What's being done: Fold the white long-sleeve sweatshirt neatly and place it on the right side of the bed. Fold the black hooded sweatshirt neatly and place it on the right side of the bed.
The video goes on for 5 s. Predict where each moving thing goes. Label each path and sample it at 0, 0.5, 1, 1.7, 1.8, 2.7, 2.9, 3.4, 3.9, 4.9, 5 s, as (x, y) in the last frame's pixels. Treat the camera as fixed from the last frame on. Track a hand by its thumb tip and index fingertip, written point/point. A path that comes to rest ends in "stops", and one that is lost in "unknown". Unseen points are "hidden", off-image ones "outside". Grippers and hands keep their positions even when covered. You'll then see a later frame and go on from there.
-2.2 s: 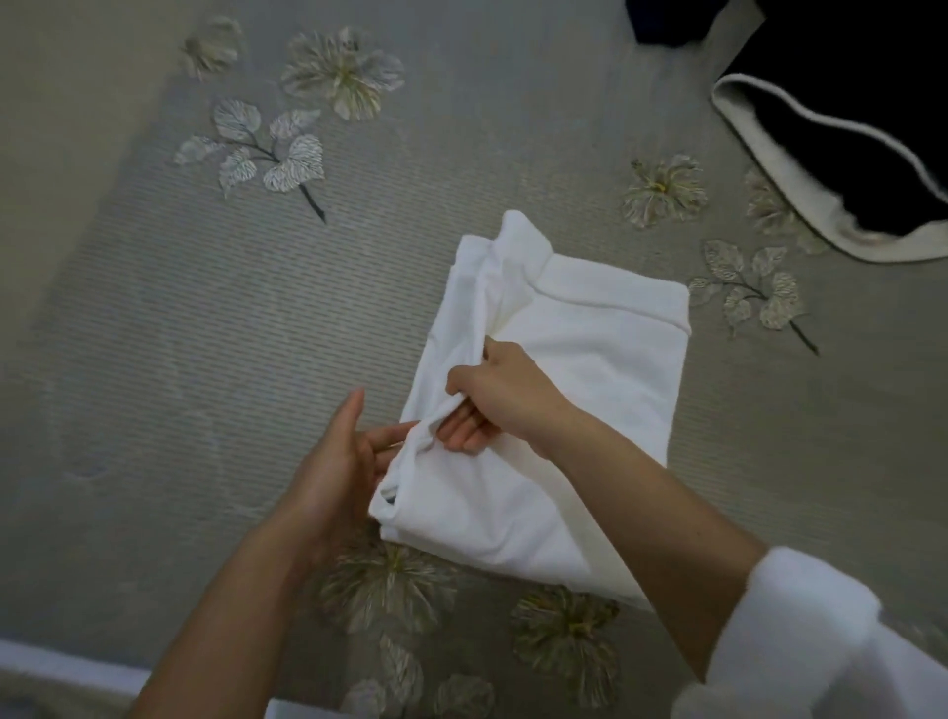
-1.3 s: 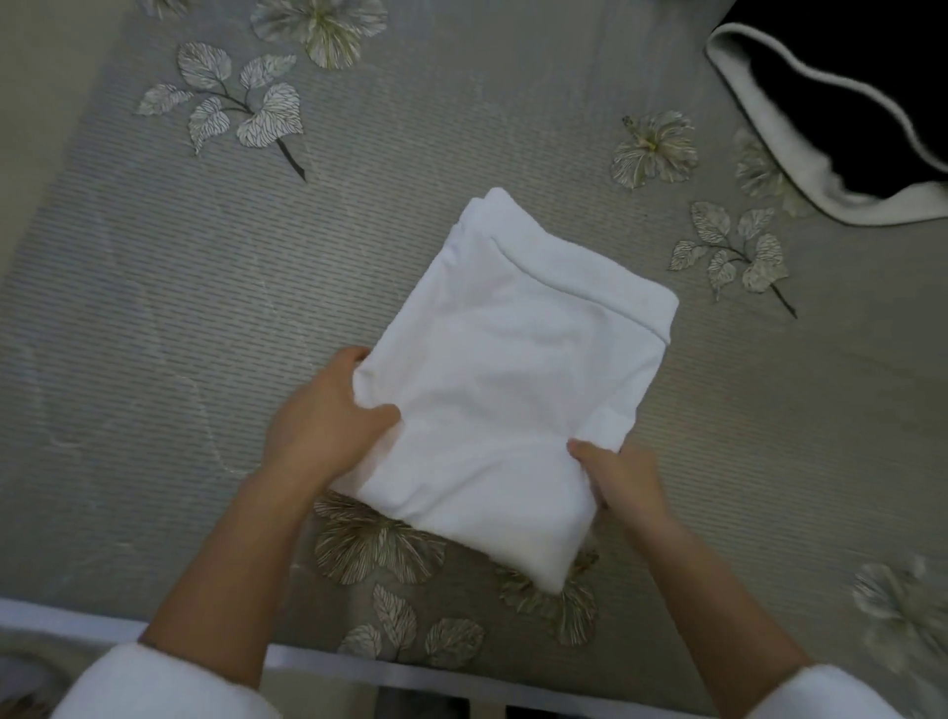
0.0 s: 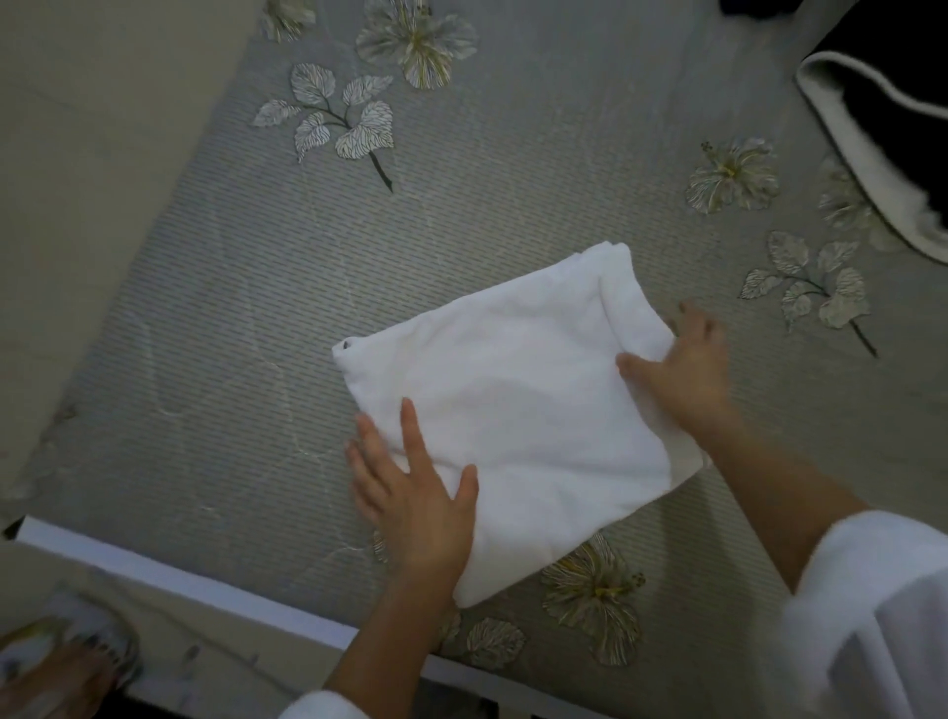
white long-sleeve sweatshirt: (511, 412) (528, 411) (858, 541) outside outside outside outside outside outside stops
left hand: (472, 461)/(399, 401) (445, 471)/(436, 463) (859, 548)/(832, 524) outside outside outside outside outside outside (859, 340)/(836, 288) (860, 342)/(835, 283)
right hand: (620, 356)/(678, 311) (656, 376)/(672, 392) outside outside outside outside outside outside outside outside/(945, 258) outside/(941, 292)

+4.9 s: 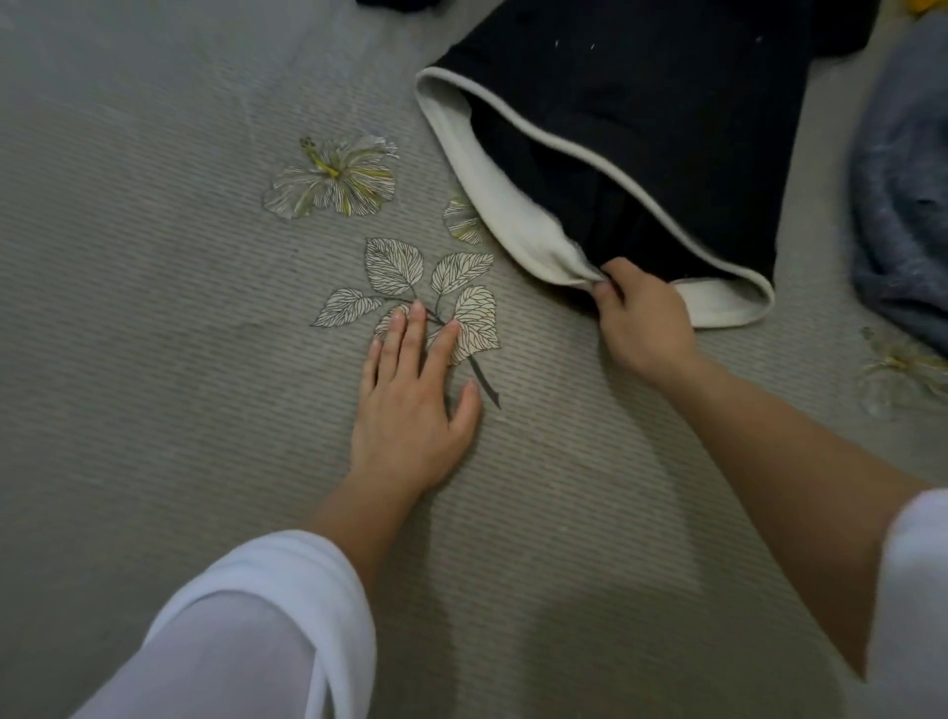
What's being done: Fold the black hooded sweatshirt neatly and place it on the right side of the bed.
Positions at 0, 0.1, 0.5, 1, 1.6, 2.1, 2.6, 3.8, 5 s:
black sweatshirt with cream hood: (652, 111) (652, 111) (567, 326) (497, 592) (465, 572) (492, 712) outside (768, 493) (459, 202)
left hand: (470, 382)/(447, 314) (468, 385)/(432, 307) (408, 492)/(401, 382) outside (321, 430)/(318, 400) outside (393, 594)/(408, 536) unknown
right hand: (598, 274)/(596, 279) (589, 320)/(586, 320) (507, 684)/(501, 685) outside (660, 637)/(636, 599) (560, 629)/(608, 567) outside unknown

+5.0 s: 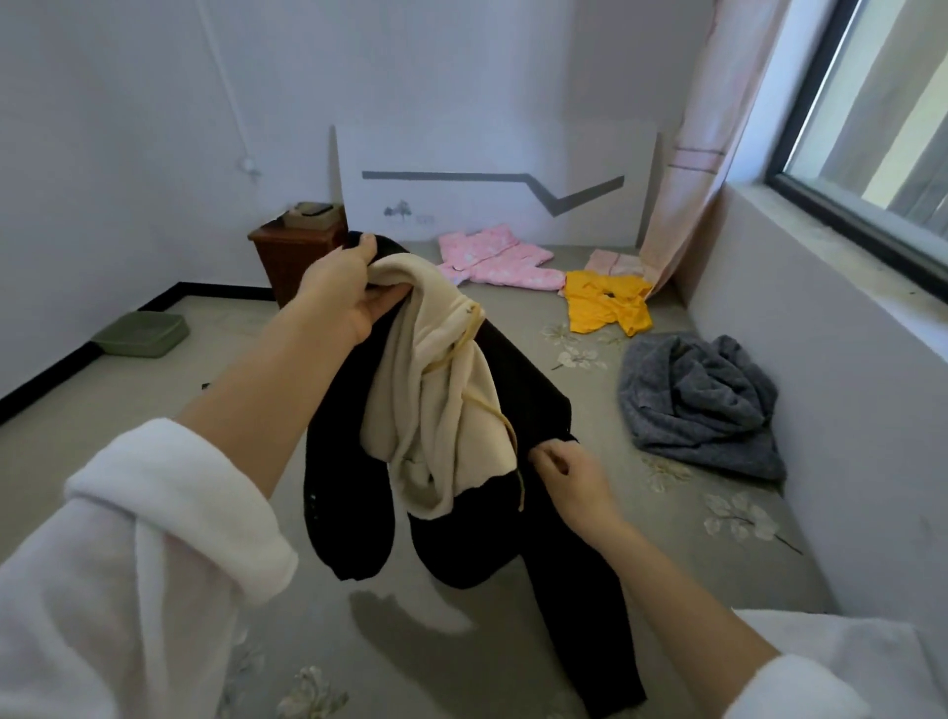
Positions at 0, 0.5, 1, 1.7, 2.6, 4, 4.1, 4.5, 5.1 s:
black sweatshirt with cream hood: (467, 445) (442, 453) (458, 398) (487, 283) (430, 558) (431, 548) (432, 538) (437, 531) (444, 524)
left hand: (380, 237)/(383, 246) (318, 252)/(320, 263) (288, 239)/(276, 228) (319, 204)/(331, 188) (318, 677)/(321, 658) (364, 496)/(359, 475) (380, 472)/(382, 453) (381, 463)/(389, 442) (387, 427)/(381, 417)
right hand: (532, 458)/(529, 461) (584, 399)/(568, 400) (631, 241)/(622, 240) (623, 238)/(617, 229) (533, 706)/(531, 694) (494, 514)/(502, 506) (499, 472)/(505, 466) (510, 466)/(520, 462) (505, 446)/(519, 429)

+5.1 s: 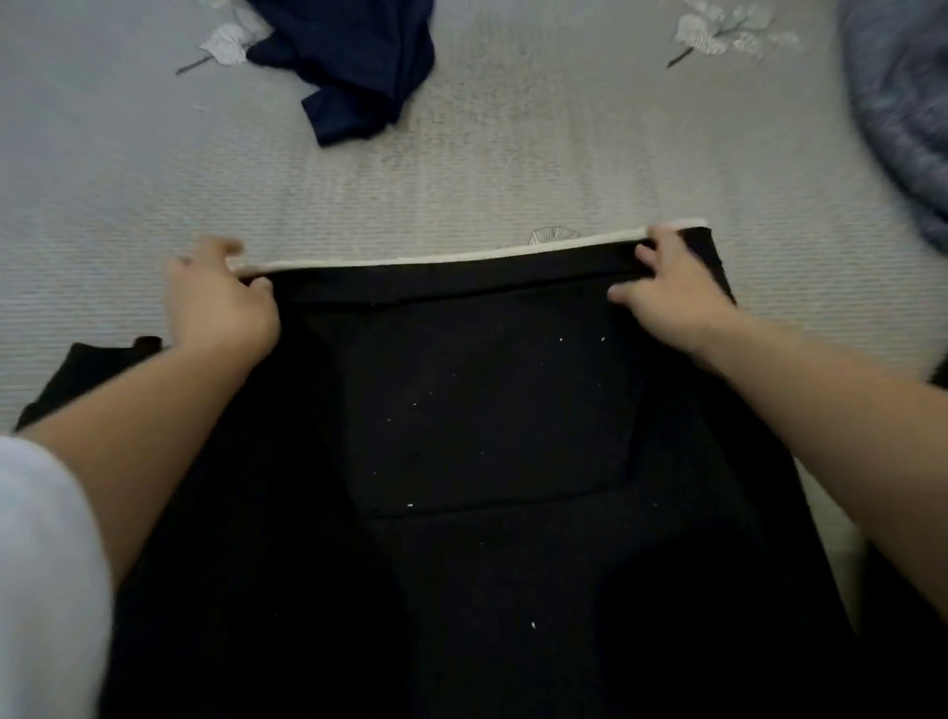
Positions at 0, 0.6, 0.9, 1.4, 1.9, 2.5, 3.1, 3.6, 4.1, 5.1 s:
black sweatshirt with cream hood: (489, 541) (525, 561) (499, 649) (570, 698) outside outside outside outside outside outside
left hand: (262, 271)/(238, 243) (436, 392)/(401, 333) outside/(691, 643) outside outside outside outside outside outside outside
right hand: (613, 287)/(638, 233) (607, 402)/(606, 336) (903, 655)/(890, 564) outside outside outside outside outside outside outside/(246, 711)

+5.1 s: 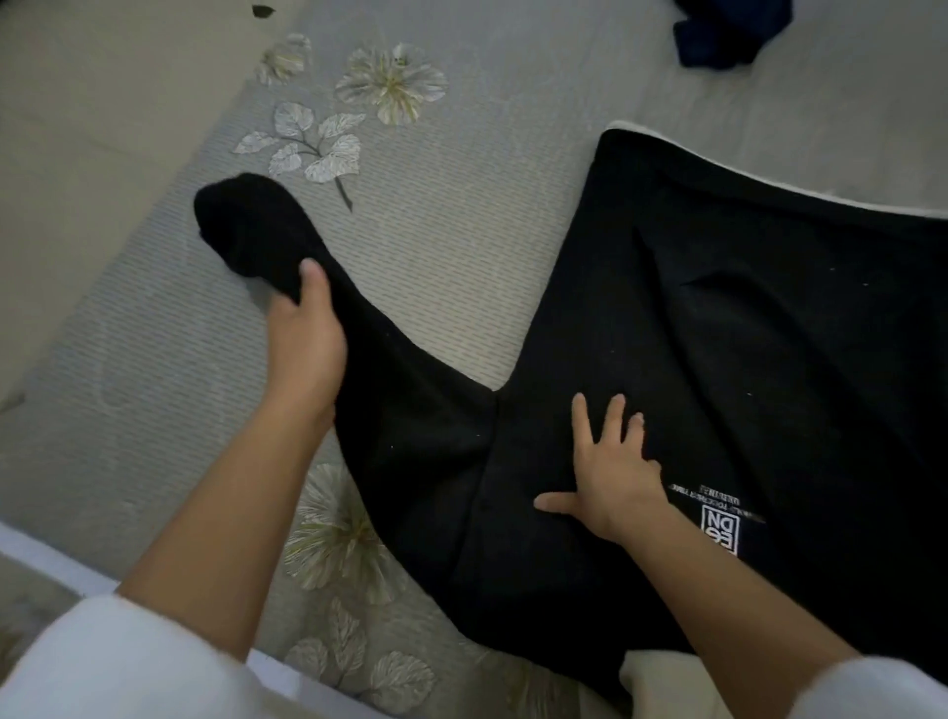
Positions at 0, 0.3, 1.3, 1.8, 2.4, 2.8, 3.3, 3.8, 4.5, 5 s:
black sweatshirt with cream hood: (726, 422) (787, 431) (752, 435) (765, 457) (774, 470) (790, 469) (782, 458) (848, 484) (755, 426) (737, 426)
left hand: (308, 257)/(298, 254) (703, 285)/(653, 215) (646, 516)/(653, 453) (649, 556)/(664, 485) (589, 702)/(666, 697) (705, 554)/(673, 582) (708, 600)/(703, 544) (824, 627)/(791, 631) (781, 484)/(809, 414) (736, 490)/(813, 436)
right hand: (531, 499)/(581, 390) (659, 502)/(661, 454) (853, 424)/(941, 417) (802, 568)/(819, 495) outside outside outside/(873, 658) outside (799, 577)/(823, 512) (858, 607)/(883, 558)

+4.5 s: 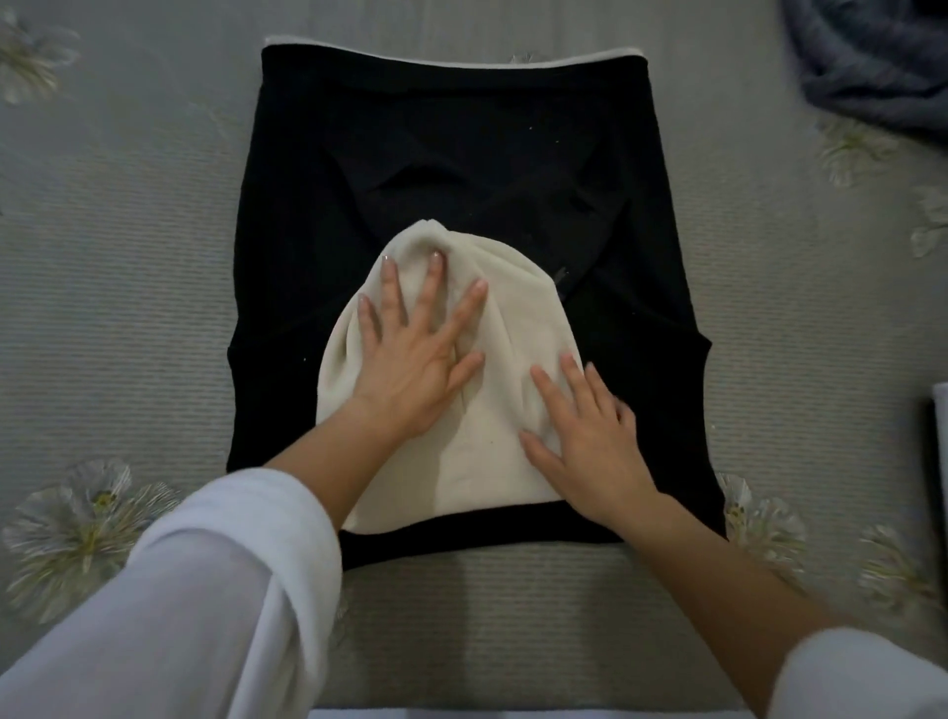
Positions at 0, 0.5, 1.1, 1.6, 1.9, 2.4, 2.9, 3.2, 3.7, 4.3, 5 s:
black sweatshirt with cream hood: (467, 304) (466, 310) (466, 308) (466, 308) (466, 308) (471, 378) (492, 468) (489, 405) (469, 392) (468, 382) (475, 383)
left hand: (482, 349)/(475, 274) (464, 369)/(498, 294) (474, 349)/(474, 268) (436, 577)/(455, 484) (407, 512)/(442, 449) (396, 622)/(445, 613) (374, 510)/(371, 512) (381, 341)/(383, 269) (439, 344)/(426, 285) (257, 261)/(221, 241) (446, 332)/(433, 277)
right hand: (520, 426)/(536, 361) (587, 433)/(607, 384) (508, 362)/(526, 296) (554, 579)/(525, 497) (557, 527)/(529, 458) (596, 600)/(563, 607) (617, 499)/(631, 494) (571, 305)/(568, 295) (543, 271)/(556, 258) (615, 266)/(646, 242) (517, 324)/(516, 271)

